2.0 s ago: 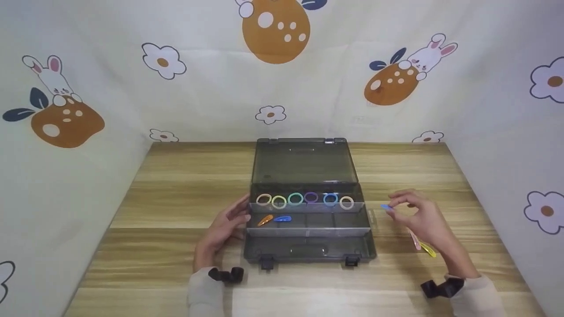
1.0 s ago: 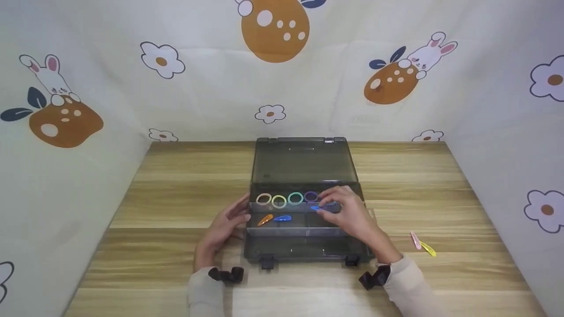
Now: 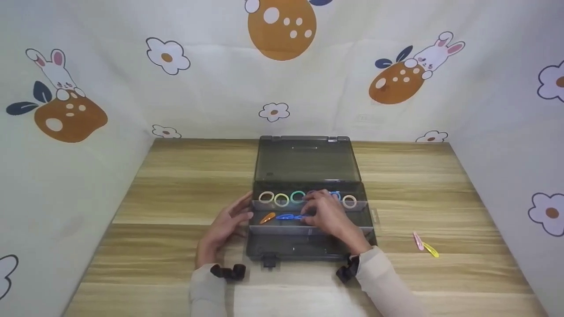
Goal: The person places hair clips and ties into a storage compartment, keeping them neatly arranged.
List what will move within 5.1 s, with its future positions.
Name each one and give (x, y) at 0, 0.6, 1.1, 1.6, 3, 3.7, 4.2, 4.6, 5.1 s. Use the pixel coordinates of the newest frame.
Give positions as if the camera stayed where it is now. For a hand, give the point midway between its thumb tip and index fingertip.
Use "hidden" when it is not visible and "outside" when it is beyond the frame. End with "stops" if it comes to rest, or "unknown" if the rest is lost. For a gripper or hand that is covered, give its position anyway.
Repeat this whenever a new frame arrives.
right hand: (299, 220) (299, 219) (298, 215) (319, 208) (416, 232) (415, 246) stops

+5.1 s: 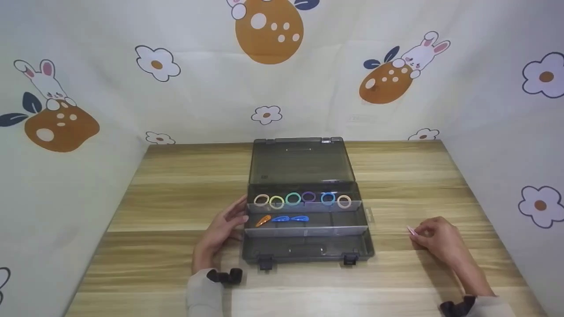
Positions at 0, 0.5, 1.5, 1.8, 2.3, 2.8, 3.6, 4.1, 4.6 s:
pink hair clip: (412, 232) (408, 232) (371, 209) (355, 206) (331, 211) (320, 217) (317, 217) (321, 220) (321, 220)
right hand: (410, 240) (408, 240) (370, 214) (354, 212) (331, 217) (320, 220) (316, 221) (329, 212) (376, 209)

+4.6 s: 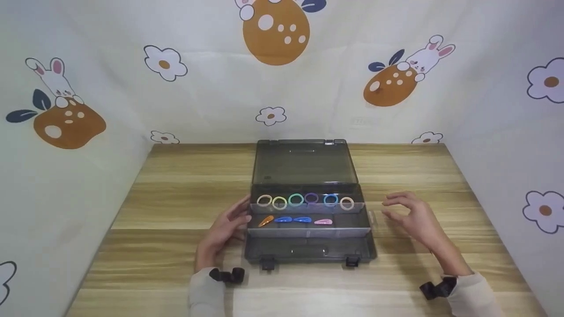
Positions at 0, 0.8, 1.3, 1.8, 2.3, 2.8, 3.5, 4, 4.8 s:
yellow hair clip: (430, 245) (428, 242) (430, 244) (430, 243) (429, 243) (427, 241) (429, 240) (419, 239) (407, 242)
right hand: (379, 211) (423, 244) (429, 251) (429, 251) (430, 252) (427, 251) (429, 249) (420, 247) (409, 251)

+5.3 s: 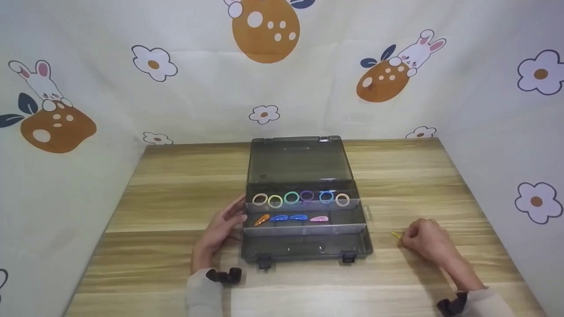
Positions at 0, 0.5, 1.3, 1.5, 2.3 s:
yellow hair clip: (397, 235) (395, 232) (386, 220) (377, 210) (342, 203)
right hand: (401, 243) (397, 238) (388, 227) (381, 217) (344, 208)

